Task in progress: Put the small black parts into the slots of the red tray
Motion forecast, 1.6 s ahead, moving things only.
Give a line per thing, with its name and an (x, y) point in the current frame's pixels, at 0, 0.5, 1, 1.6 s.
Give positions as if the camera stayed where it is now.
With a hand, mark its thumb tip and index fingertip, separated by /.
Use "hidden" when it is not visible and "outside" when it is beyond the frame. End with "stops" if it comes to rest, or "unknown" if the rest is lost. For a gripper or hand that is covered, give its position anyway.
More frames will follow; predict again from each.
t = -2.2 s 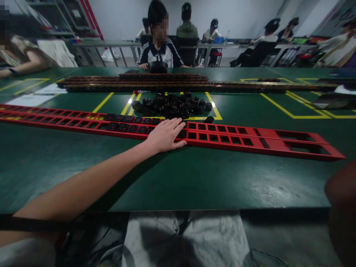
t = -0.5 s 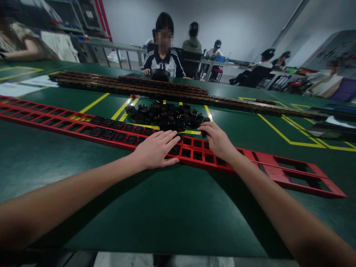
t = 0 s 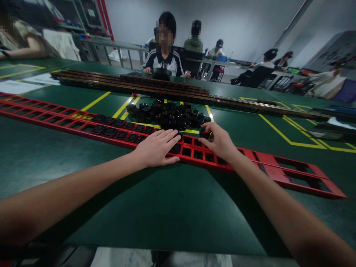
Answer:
right hand: (200, 138)/(204, 133) (197, 140)/(205, 135) (198, 140)/(206, 135) (199, 134)/(200, 125)

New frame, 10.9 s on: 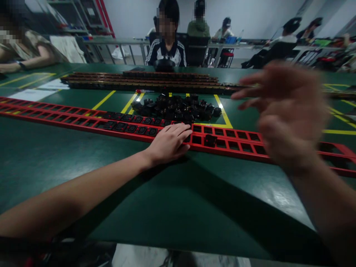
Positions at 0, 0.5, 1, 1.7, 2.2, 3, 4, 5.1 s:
small black plastic part: (210, 140) (210, 140) (210, 142) (208, 141) (211, 136) (204, 135) (196, 141) (194, 141)

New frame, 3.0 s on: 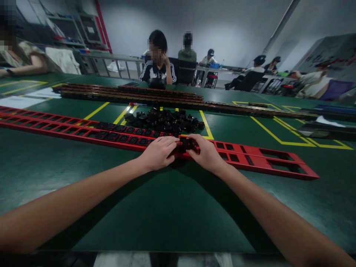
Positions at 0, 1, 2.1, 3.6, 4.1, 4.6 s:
small black plastic part: (190, 145) (183, 149) (182, 150) (183, 146) (183, 146) hidden
left hand: (174, 153)/(180, 144) (173, 153)/(180, 142) (174, 153)/(180, 144) (175, 151)/(180, 143) (174, 152)/(180, 144) (176, 157)/(188, 150)
right hand: (189, 149)/(185, 139) (184, 151)/(183, 148) (184, 152)/(181, 149) (197, 158)/(198, 143) (199, 139)/(201, 139) (195, 139)/(192, 133)

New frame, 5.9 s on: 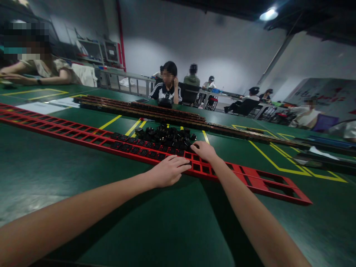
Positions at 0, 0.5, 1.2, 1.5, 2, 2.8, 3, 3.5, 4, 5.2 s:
small black plastic part: (196, 145) (199, 142) (201, 154) (200, 157) (203, 153) (200, 157) stops
right hand: (192, 145)/(193, 147) (195, 142)/(195, 140) (197, 158)/(197, 155) (197, 160)/(195, 154) (202, 158)/(195, 152) (199, 159)/(194, 154) (198, 158)/(194, 153) (197, 160)/(193, 154) (197, 159)/(192, 155) (197, 159)/(193, 158)

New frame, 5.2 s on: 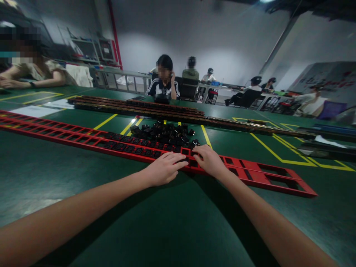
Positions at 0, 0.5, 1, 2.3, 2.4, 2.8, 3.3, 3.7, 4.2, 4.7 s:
right hand: (195, 155)/(191, 153) (195, 154)/(192, 153) (190, 157)/(188, 145) (199, 151)/(198, 146) (198, 152)/(197, 147) (196, 153)/(191, 146) (197, 153)/(191, 143) (193, 155)/(191, 145) (193, 156)/(190, 148) (194, 155)/(189, 151)

